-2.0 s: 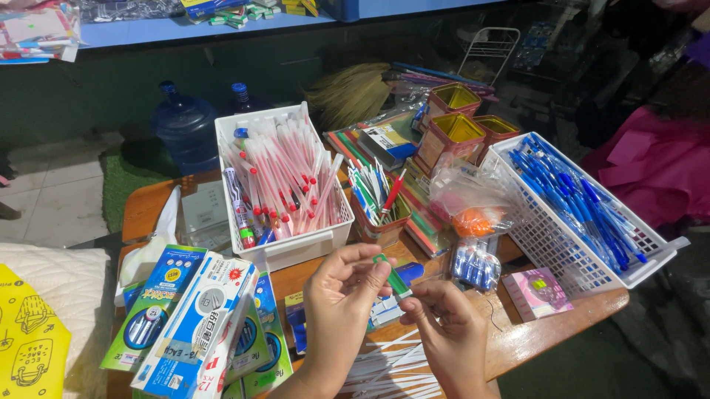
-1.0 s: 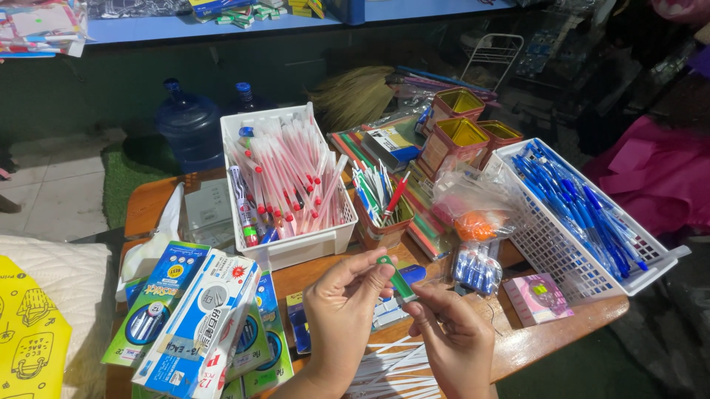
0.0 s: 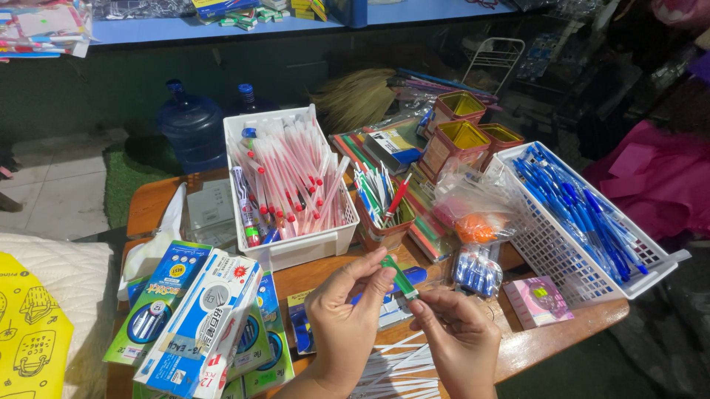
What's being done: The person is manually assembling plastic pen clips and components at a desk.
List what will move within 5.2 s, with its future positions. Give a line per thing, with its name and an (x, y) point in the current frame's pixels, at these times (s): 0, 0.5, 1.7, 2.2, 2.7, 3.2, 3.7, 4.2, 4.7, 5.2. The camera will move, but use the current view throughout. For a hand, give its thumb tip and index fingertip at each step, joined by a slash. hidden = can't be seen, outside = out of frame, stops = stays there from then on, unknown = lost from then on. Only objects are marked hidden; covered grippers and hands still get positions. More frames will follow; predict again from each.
green plastic fastener with white strip: (399, 277) (402, 280) (400, 285) (396, 277) (410, 249) (398, 158) (373, 187) stops
blue and yellow cardboard box: (386, 306) (386, 306) (386, 306) (386, 306) (386, 306) (386, 306) (354, 296) (361, 290) stops
thin white plastic strip: hidden hidden hidden hidden hidden hidden hidden (421, 333) (409, 342) (405, 345)
left hand: (390, 272)/(381, 250) (382, 263)/(388, 258) (371, 263)/(373, 264) (366, 257)/(369, 257) (377, 252)/(382, 242) (363, 311)/(365, 308) (332, 304)/(336, 297) (340, 299)/(347, 281) (342, 294)/(347, 291) (352, 282)/(358, 276)
right hand: (417, 306)/(421, 297) (421, 307)/(424, 296) (420, 310)/(425, 304) (418, 309)/(417, 294) (423, 272)/(423, 270) (393, 185)/(400, 180) (393, 337)/(392, 330) (407, 373)/(401, 368) (414, 363)/(407, 355) (413, 350)/(411, 343)

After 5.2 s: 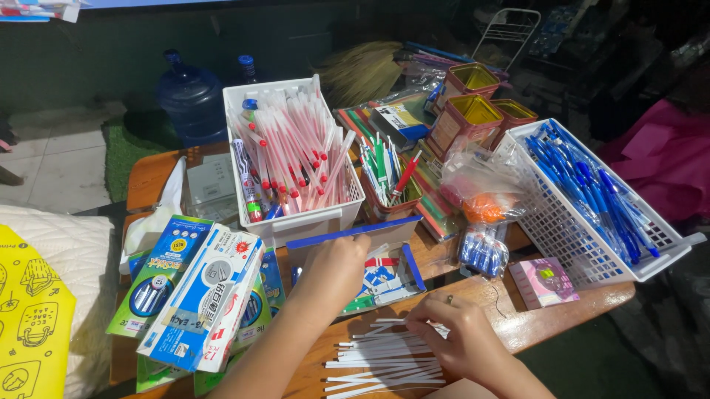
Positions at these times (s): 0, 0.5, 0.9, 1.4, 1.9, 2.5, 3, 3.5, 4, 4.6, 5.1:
blue and yellow cardboard box: (369, 268) (375, 287) stops
white plastic fastener base: hidden (376, 229) (382, 232) (397, 237) (397, 239) (394, 242) (393, 247) (393, 258) (398, 247) (389, 238) (426, 132)
thin white plastic strip: (408, 321) (414, 324) (416, 325) (416, 267) (416, 268) (409, 264) (406, 264) hidden hidden hidden hidden
left hand: (355, 259)/(361, 253) (377, 236)/(371, 216) (382, 233)/(374, 229) (393, 242)/(389, 241) (391, 236)/(382, 222) (384, 231)/(375, 220) (380, 233)/(374, 227) (367, 240)/(373, 243) (376, 228)/(378, 228) (365, 219)/(366, 218) (401, 283)/(397, 278)
right hand: (415, 326)/(414, 320) (412, 314)/(415, 323) (409, 303)/(410, 311) (414, 263)/(417, 261) (410, 266)/(411, 259) (407, 269)/(408, 262) (405, 271)/(408, 264) (412, 272)/(412, 266) (412, 270)/(419, 249) (410, 269)/(408, 251) (413, 166)/(419, 162)

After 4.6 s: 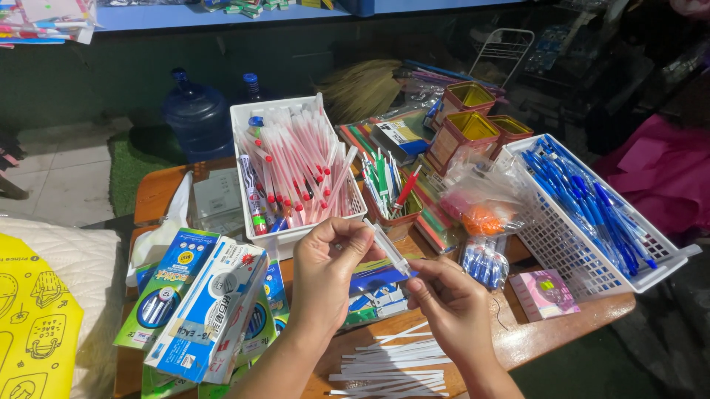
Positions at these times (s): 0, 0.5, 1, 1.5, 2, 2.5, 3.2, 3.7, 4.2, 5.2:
blue and yellow cardboard box: (368, 293) (368, 293) (360, 277) (373, 278) (372, 269) (376, 268) (372, 277) stops
white plastic fastener base: (390, 250) (425, 149) hidden hidden hidden hidden hidden hidden hidden hidden
green plastic fastener base: hidden hidden hidden hidden hidden hidden (379, 260) (370, 254) (369, 267) (375, 277)
thin white plastic strip: hidden hidden hidden hidden hidden hidden (413, 323) (420, 317) (427, 315) (417, 299)
left hand: (367, 233)/(369, 232) (403, 296)/(399, 291) (362, 298)/(369, 284) (356, 283)/(360, 278) (348, 277)/(351, 270) (363, 263)/(372, 255) (370, 234)/(368, 230) (355, 223)/(355, 221) (357, 230)/(371, 225) (364, 257)/(382, 246)
right hand: (411, 281)/(409, 264) (413, 181)/(419, 177) (416, 214)/(421, 210) (400, 369)/(398, 358) (402, 362)/(402, 356) (407, 358)/(398, 349) (409, 324)/(410, 321) (416, 317)/(411, 314) (391, 303)/(389, 290) (380, 309)/(382, 299)

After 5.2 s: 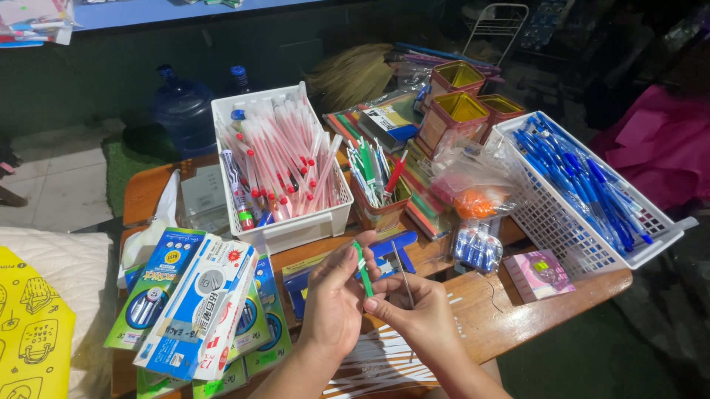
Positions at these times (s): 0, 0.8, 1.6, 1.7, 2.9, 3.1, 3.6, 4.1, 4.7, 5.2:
green plastic fastener base: (363, 269) (352, 278) (358, 293) (358, 293) (362, 285) (367, 275) (372, 277) (383, 282) (385, 298) (392, 305)
thin white plastic strip: (407, 288) (403, 291) (393, 320) (393, 320) (416, 305) (421, 302) (422, 302) (442, 280) (437, 271) (426, 259)
left hand: (349, 250)/(368, 238) (330, 261)/(350, 244) (339, 264)/(337, 257) (340, 263)/(337, 257) (340, 263)/(339, 256) (355, 271)/(349, 249) (363, 278)/(363, 255) (378, 293)/(378, 276) (386, 305)/(390, 291) (391, 312)/(397, 286)
right hand: (370, 301)/(373, 291) (367, 301)/(371, 294) (380, 308)/(372, 322) (381, 310)/(372, 320) (378, 310)/(377, 300) (380, 308)/(383, 294) (384, 310)/(387, 301) (403, 283)/(401, 273) (396, 283)/(407, 274) (411, 283)/(414, 277)

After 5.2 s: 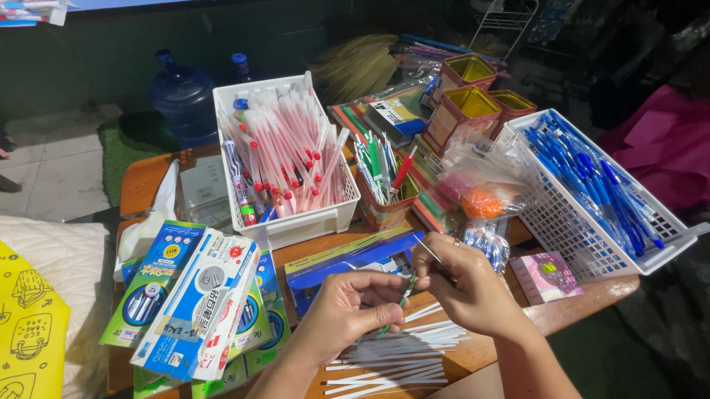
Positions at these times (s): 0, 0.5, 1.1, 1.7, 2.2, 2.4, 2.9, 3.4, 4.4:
green plastic fastener base: (401, 303) (395, 303) (400, 287) (400, 292) (404, 282) (388, 288) (400, 263) (387, 264) (364, 264)
thin white plastic strip: (437, 257) (443, 268) (477, 270) (476, 284) (467, 264) (463, 262) (477, 253) (465, 267) (411, 336)
left hand: (399, 310)/(405, 283) (395, 308)/(405, 278) (388, 296)/(390, 286) (393, 302)/(391, 291) (388, 294)/(391, 280) (373, 278)/(383, 269) (367, 281)/(374, 271) (352, 264)/(357, 253) (371, 273)/(349, 224)
right hand: (421, 281)/(425, 276) (402, 288)/(417, 282) (427, 284)/(439, 280) (422, 290)/(430, 284) (422, 272)/(427, 269) (421, 265)/(426, 259) (433, 249)/(433, 235) (423, 275)/(420, 268) (394, 302)/(391, 290)

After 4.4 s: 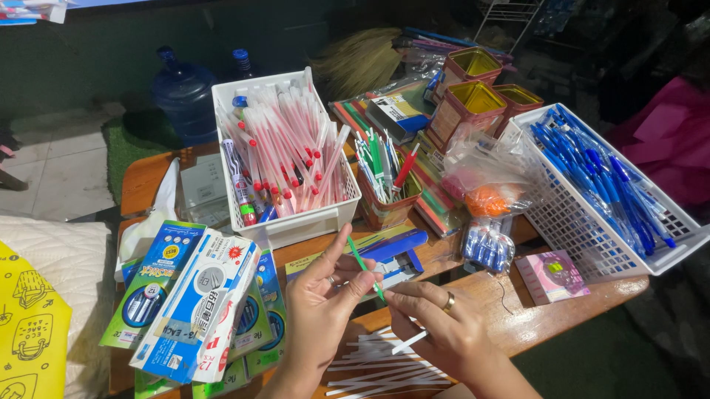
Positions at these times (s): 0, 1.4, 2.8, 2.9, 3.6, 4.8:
green plastic fastener base: (365, 267) (364, 270) (359, 270) (358, 270) (365, 284) (378, 317)
thin white plastic strip: (413, 341) (443, 305) (447, 299) (447, 297) (457, 301) (443, 303)
left hand: (371, 276)/(349, 226) (367, 276)/(336, 228) (361, 280)/(330, 229) (361, 280)/(329, 228) (374, 296)/(335, 255) (375, 317)/(368, 297)
right hand: (395, 306)/(392, 294) (396, 298)/(395, 291) (389, 306)/(391, 296) (392, 304)/(393, 293) (399, 311)/(405, 294) (388, 345)/(402, 333)

